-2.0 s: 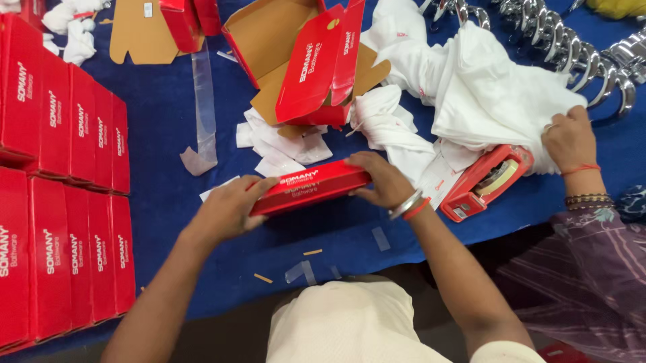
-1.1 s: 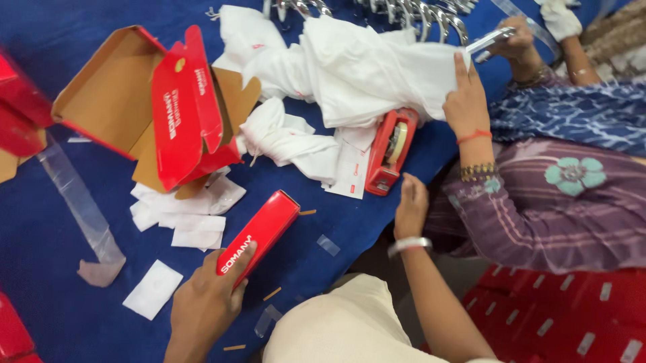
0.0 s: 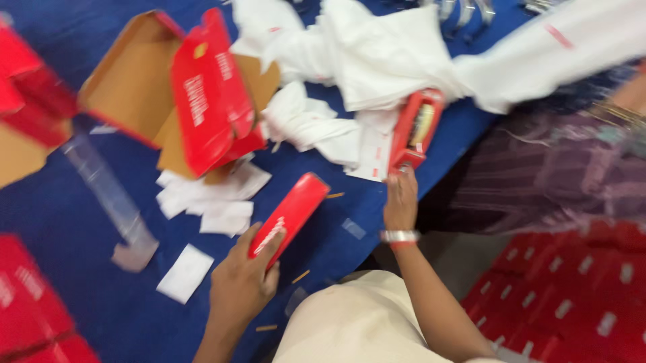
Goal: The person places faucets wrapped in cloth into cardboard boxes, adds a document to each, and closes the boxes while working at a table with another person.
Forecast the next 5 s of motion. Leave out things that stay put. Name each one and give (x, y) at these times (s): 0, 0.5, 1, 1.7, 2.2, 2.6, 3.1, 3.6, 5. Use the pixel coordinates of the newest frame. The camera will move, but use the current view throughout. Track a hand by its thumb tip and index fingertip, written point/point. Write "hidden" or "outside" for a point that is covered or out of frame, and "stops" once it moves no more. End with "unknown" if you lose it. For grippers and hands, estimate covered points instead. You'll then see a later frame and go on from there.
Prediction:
red Somany cardboard box: (288, 221) (264, 234) (265, 225) (246, 306) outside outside outside stops
red Somany cardboard box: (214, 101) (214, 101) (214, 101) (214, 101) (214, 101) (214, 101) (214, 101) (151, 168) (225, 244)
printed white document: (373, 151) (373, 151) (373, 151) (373, 151) (373, 151) (373, 151) (373, 151) (373, 151) (344, 199)
small white packet: (185, 273) (185, 273) (185, 273) (185, 273) (185, 273) (185, 273) (185, 273) (185, 273) (143, 311)
left hand: (278, 263)/(280, 227) (288, 263)/(285, 258) (297, 239)/(262, 212) (292, 298)/(271, 244) (77, 261)/(19, 250) (87, 257)/(18, 249) (158, 203)/(92, 164) (57, 250)/(52, 235) (156, 309)/(123, 304)
right hand: (391, 183)/(384, 186) (302, 237)/(305, 250) (304, 229)/(313, 245) (298, 267)/(288, 252) (277, 262)/(266, 255) (272, 260)/(263, 254) (262, 265)/(252, 262) (301, 233)/(298, 228) (367, 192)/(366, 190)

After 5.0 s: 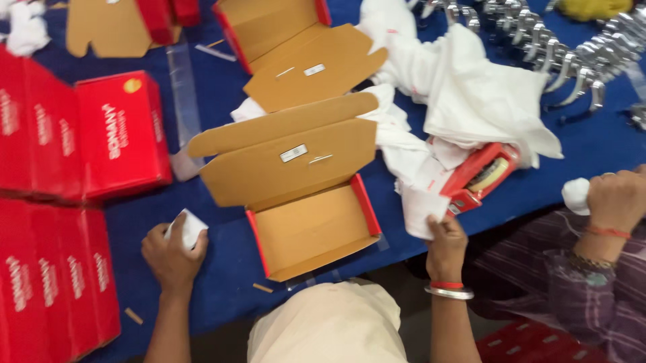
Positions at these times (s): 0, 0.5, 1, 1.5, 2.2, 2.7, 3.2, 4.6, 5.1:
red Somany cardboard box: (303, 202) (303, 202) (303, 202) (303, 202) (298, 206) (307, 226) (304, 194) (355, 204) (365, 204)
faucet wrapped in white cloth: (404, 146) (404, 146) (406, 168) (300, 220) (297, 221) hidden hidden hidden hidden
printed white document: (424, 210) (319, 217) (319, 217) (319, 217) (319, 217) hidden hidden hidden hidden
small white packet: (188, 229) (251, 248) (267, 244) hidden hidden hidden hidden hidden hidden
left hand: (204, 232)/(182, 213) (265, 258)/(248, 233) (280, 258)/(266, 235) (297, 233)/(288, 211) (233, 213)/(216, 189) (240, 254)/(238, 243) (233, 214)/(218, 184) (321, 242)/(337, 209) (330, 245)/(339, 227)
right hand: (432, 217)/(431, 215) (372, 193)/(375, 183) (383, 193)/(389, 169) (328, 242)/(313, 220) (362, 178)/(364, 155) (376, 220)/(375, 208) (373, 193)/(375, 155) (480, 211)/(465, 210) (401, 231)/(389, 237)

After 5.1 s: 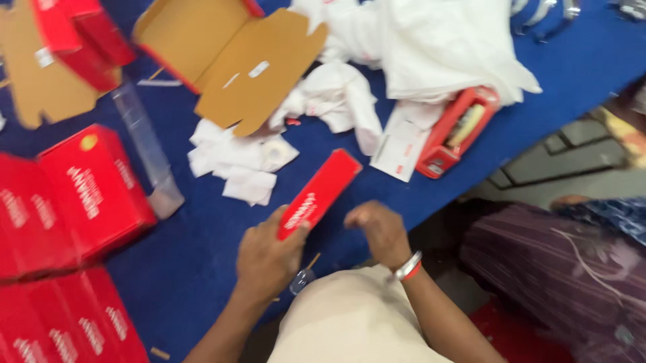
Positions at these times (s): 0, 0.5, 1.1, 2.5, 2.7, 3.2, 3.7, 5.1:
red Somany cardboard box: (317, 197) (314, 201) (306, 193) (53, 186) stops
red Somany cardboard box: (230, 55) (230, 55) (230, 55) (223, 54) (215, 46) (201, 175) (259, 186) (283, 176)
printed white document: (402, 144) (402, 144) (402, 144) (402, 144) (397, 135) (385, 131) (386, 148) (251, 200)
left hand: (300, 244)/(304, 223) (308, 245)/(312, 224) (314, 193)/(315, 181) (145, 62)/(159, 49) (148, 62)/(142, 66) (276, 211)/(264, 177) (234, 230)/(216, 210) (193, 160)/(181, 153)
right hand: (369, 210)/(361, 217) (323, 214)/(327, 234) (326, 201)/(326, 200) (386, 165)/(390, 154) (391, 165)/(395, 166) (386, 162)/(389, 160) (389, 172)/(396, 169) (316, 234)/(308, 219)

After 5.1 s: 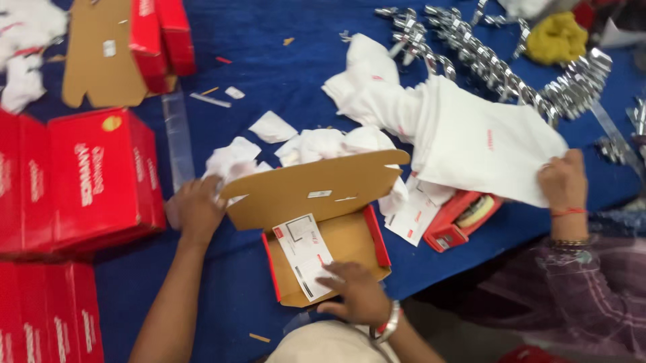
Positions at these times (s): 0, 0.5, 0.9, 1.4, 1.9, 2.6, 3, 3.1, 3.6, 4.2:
red Somany cardboard box: (321, 222) (321, 222) (321, 222) (321, 222) (321, 222) (321, 222) (321, 222) (321, 222) (321, 222) (320, 262)
faucet wrapped in white cloth: (382, 149) (389, 180) (427, 214) (303, 257) (297, 264) (338, 255) (338, 255) (336, 253) (342, 254) hidden
printed white document: (306, 256) (317, 300) (317, 300) (317, 300) (317, 300) (317, 300) (317, 300) (317, 300) (317, 300) hidden
small white packet: (210, 190) (234, 245) (229, 266) (232, 270) (235, 276) hidden hidden hidden hidden hidden
left hand: (229, 190)/(220, 181) (244, 241)/(235, 223) (242, 271)/(235, 252) (243, 274)/(236, 256) (262, 277)/(242, 262) (322, 270)/(311, 229) (319, 265)/(302, 232) (324, 271)/(305, 233) (321, 279)/(309, 241) (268, 295)/(266, 268)
right hand: (334, 294)/(329, 277) (387, 173)/(394, 160) (424, 201)/(443, 178) (330, 253)/(316, 226) (320, 258)/(309, 232) (360, 288)/(351, 238) (355, 287)/(348, 247) (355, 281)/(350, 247) (364, 270)/(370, 243) (384, 270)/(382, 243)

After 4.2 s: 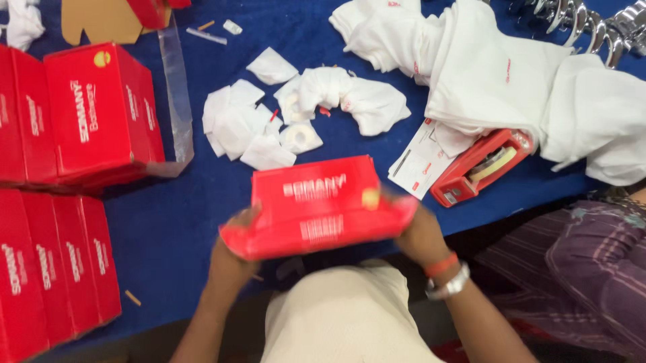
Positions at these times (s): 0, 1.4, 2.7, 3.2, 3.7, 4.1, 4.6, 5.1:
red Somany cardboard box: (316, 207) (321, 204) (355, 204) (352, 200) (352, 199) (355, 203) (352, 200) (325, 206)
left hand: (261, 234)/(259, 208) (246, 223)/(237, 192) (310, 238)/(336, 209) (311, 235)/(334, 206) (313, 234)/(334, 203) (318, 239)/(332, 219) (329, 241)/(327, 212) (327, 209)/(338, 191)
right hand: (381, 218)/(380, 190) (382, 216)/(386, 174) (380, 211)/(376, 193) (495, 189)/(477, 187) (470, 203)/(456, 200) (422, 225)/(406, 225) (346, 223)/(337, 239) (340, 223)/(338, 223)

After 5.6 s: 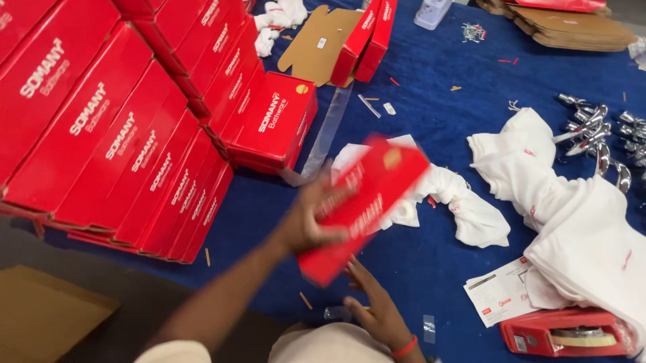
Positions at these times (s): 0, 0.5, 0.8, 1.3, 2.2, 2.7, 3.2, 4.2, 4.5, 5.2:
red Somany cardboard box: (363, 207) (286, 104) (291, 107) (281, 115) stops
red Somany cardboard box: (338, 45) (338, 45) (338, 45) (356, 50) (400, 226) (415, 242) (451, 230) stops
red Somany cardboard box: (378, 40) (378, 40) (378, 40) (384, 56) (385, 79) stops
faucet wrapped in white cloth: (462, 205) (462, 205) (462, 205) (462, 205) (462, 205) (462, 205) (462, 205) (462, 205) (462, 205) (475, 226)
printed white document: (500, 292) (500, 292) (500, 292) (500, 292) (494, 283) (393, 248) (418, 270) (376, 254) stops
small white packet: hidden hidden hidden hidden hidden hidden (366, 174) (312, 206) (293, 242) (342, 254)
left hand: (346, 238)/(352, 187) (298, 137)/(290, 104) (328, 128)/(317, 103) (373, 58)/(371, 44) (343, 290)/(344, 266) (340, 251)/(354, 225) (378, 203)/(383, 174) (318, 211)/(320, 197) (302, 248)/(303, 231) (342, 269)/(351, 241)
right hand: (351, 302)/(355, 268) (369, 294)/(366, 281) (394, 295)/(398, 286) (409, 294)/(409, 292) (469, 306)/(473, 311) (412, 303)/(410, 289) (405, 309)/(405, 298) (379, 300)/(378, 290) (467, 257)/(466, 253) (463, 249)/(478, 252)

